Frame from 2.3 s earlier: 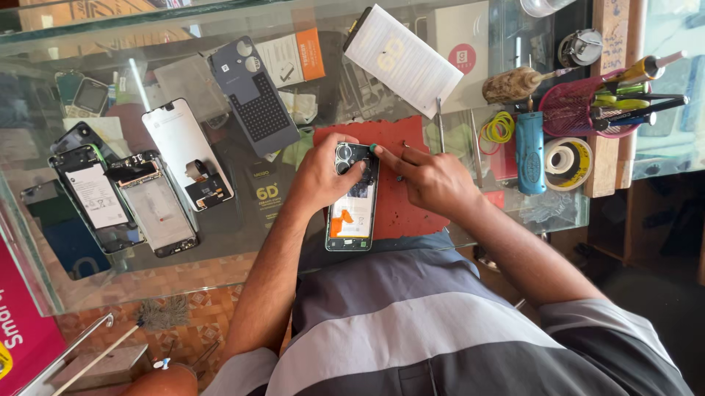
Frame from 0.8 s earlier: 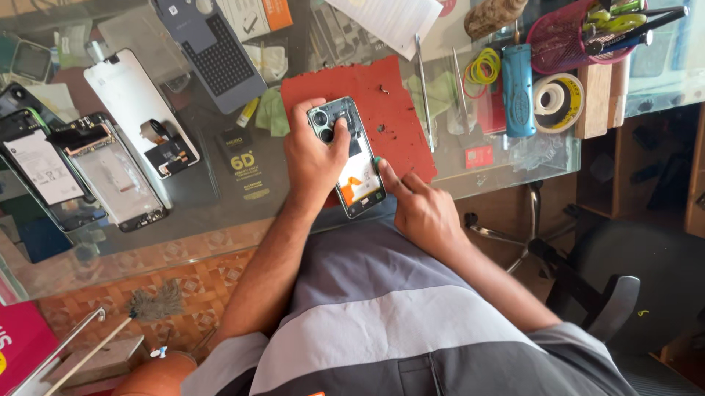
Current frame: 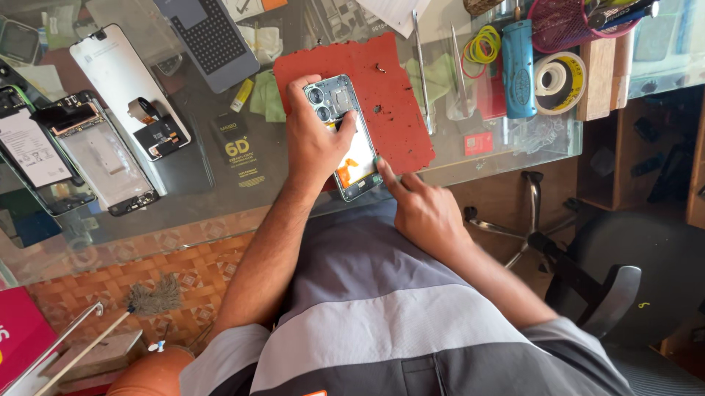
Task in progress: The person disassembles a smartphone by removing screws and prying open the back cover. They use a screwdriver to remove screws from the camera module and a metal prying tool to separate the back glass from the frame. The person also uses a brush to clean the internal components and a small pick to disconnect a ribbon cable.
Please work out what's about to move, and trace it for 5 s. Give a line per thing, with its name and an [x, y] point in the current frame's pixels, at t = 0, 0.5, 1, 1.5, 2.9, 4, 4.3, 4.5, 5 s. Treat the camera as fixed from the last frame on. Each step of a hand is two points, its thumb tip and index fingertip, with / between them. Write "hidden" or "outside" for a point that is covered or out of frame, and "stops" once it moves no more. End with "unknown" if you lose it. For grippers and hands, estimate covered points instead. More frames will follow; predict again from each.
open smartphone with orange battery tab: [344, 137] [345, 139] [347, 129] [316, 103] [331, 147] stops
green toothbrush: [378, 162] [370, 141] [362, 118] [353, 93] [379, 106] [386, 136] [387, 147] [380, 107] [380, 102]
left hand: [353, 112]/[319, 79] [354, 113]/[322, 79] [351, 103]/[314, 71] [307, 86]/[261, 72] [320, 157]/[290, 123] [321, 153]/[290, 123] [319, 155]/[291, 125] [321, 150]/[292, 125] [319, 149]/[291, 118]
right hand: [405, 193]/[379, 154] [406, 199]/[382, 159] [427, 204]/[401, 166] [387, 127]/[356, 89] [403, 153]/[385, 110] [405, 172]/[388, 132] [409, 182]/[389, 139] [403, 155]/[387, 111] [403, 149]/[385, 106]

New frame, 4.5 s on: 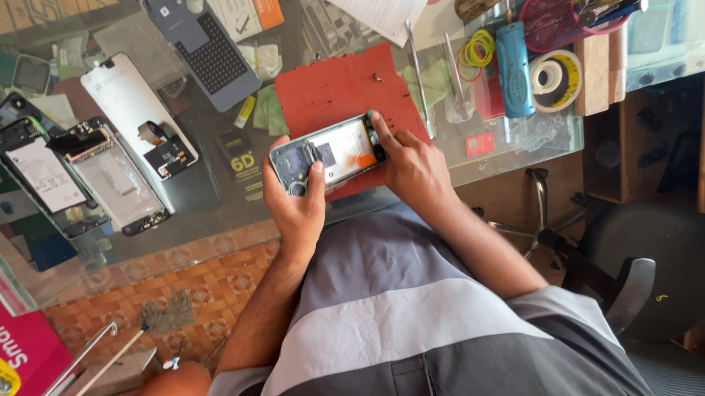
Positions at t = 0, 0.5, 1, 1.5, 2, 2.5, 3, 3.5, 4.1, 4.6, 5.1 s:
open smartphone with orange battery tab: [328, 154] [326, 151] [328, 152] [331, 153] [334, 152] [339, 161] [343, 161] [343, 160] [332, 152] [328, 147] [323, 135]
green toothbrush: [372, 114] [372, 109] [374, 122] [375, 118] [415, 127] [379, 131] [366, 121] [381, 119] [415, 101] [419, 135] [473, 95]
left hand: [317, 160]/[287, 138] [315, 159]/[286, 131] [321, 160]/[289, 131] [320, 157]/[291, 129] [325, 158]/[295, 126] [341, 167]/[311, 129] [348, 167]/[320, 129] [343, 167]/[314, 129] [326, 158]/[293, 124] [318, 148]/[290, 120] [307, 128]/[285, 92]
right hand: [399, 160]/[380, 118] [398, 153]/[377, 113] [404, 153]/[377, 117] [408, 148]/[378, 112] [407, 131]/[418, 81] [371, 134]/[376, 125] [373, 131]/[379, 119] [384, 129]/[391, 119] [411, 118]/[415, 92] [413, 143]/[385, 110] [451, 91]/[461, 69]

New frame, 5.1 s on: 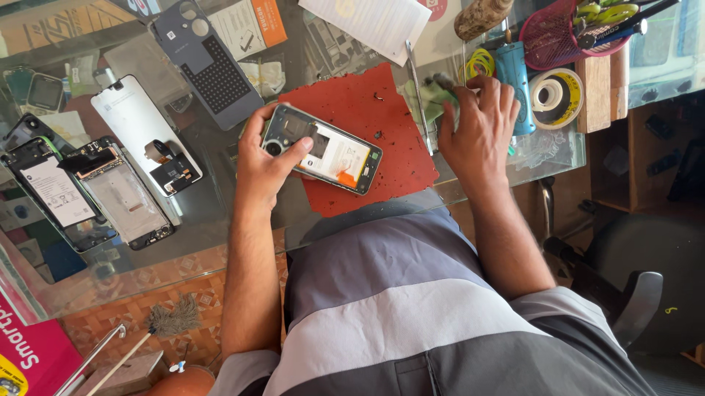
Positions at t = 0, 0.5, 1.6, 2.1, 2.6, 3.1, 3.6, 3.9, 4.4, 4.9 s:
open smartphone with orange battery tab: [323, 148] [322, 134] stops
green toothbrush: [468, 110] [462, 103] [460, 97] stops
slim metal prying tool: [420, 97] [415, 72] [383, 158] [379, 154] [375, 144] [377, 144] [381, 146] [382, 151] [385, 159] [382, 159]
left hand: [308, 142]/[287, 107] [333, 137]/[279, 106] [334, 131]/[275, 102] stops
right hand: [447, 106]/[457, 85] [427, 102]/[438, 78] [409, 200]/[388, 158] [404, 197]/[387, 155] [403, 189]/[380, 146] [405, 187]/[382, 147] [406, 186]/[380, 144] [396, 179]/[372, 136] [411, 201]/[390, 156] [403, 200]/[388, 157]

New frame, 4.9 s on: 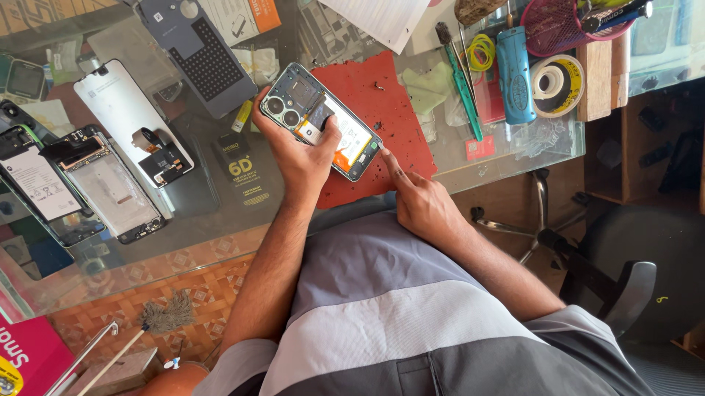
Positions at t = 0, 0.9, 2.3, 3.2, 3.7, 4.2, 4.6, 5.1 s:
green toothbrush: [462, 84] [462, 84] [462, 84] [407, 117] [376, 136] [380, 145] [369, 133] [368, 181]
slim metal prying tool: [382, 148] [380, 145] hidden [426, 101] stops
right hand: [402, 191]/[388, 146] [401, 187]/[386, 143] [431, 169]/[412, 125] [446, 104]/[439, 77] [414, 166]/[378, 135] [419, 177]/[384, 144] [409, 166]/[375, 132] [404, 204]/[374, 172]

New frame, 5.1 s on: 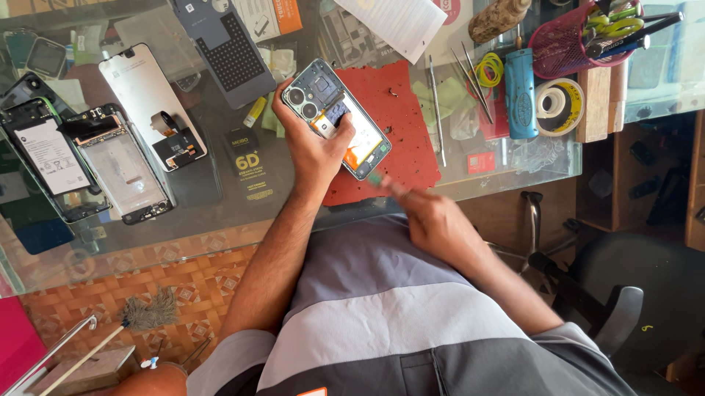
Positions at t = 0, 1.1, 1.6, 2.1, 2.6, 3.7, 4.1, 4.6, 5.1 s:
open smartphone with orange battery tab: [336, 119] [348, 125] [353, 152] [355, 159] [357, 156] [355, 148] stops
green toothbrush: [378, 179] [475, 107] stops
grimy needle-tip squeeze bottle: [498, 20] [498, 20] [498, 20] [498, 20] [498, 20] [500, 15] [422, 124] [417, 130] [427, 173]
left hand: [347, 117]/[295, 80] [308, 141]/[284, 108] [355, 140]/[335, 102] [363, 136]/[340, 97] [359, 130]/[341, 95] [364, 124]/[352, 102] [361, 125]/[353, 97] stops
right hand: [410, 206]/[384, 172] [394, 140]/[390, 141] [373, 113]/[365, 99] [348, 115]/[350, 104] [413, 92]/[417, 55] [483, 33]/outside [413, 137]/[422, 101] [410, 142]/[417, 106] [420, 183]/[427, 150]

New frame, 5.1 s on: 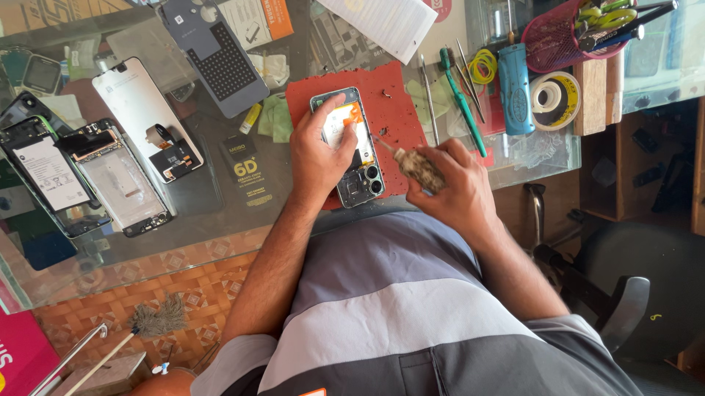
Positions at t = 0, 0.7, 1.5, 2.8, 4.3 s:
grimy needle-tip squeeze bottle: [421, 171] [439, 225] [422, 229] [445, 199] [415, 145]
right hand: [414, 181]/[420, 147] [429, 237]/[435, 203] [415, 242]/[417, 206] [437, 208]/[446, 178] [406, 153]/[417, 124]

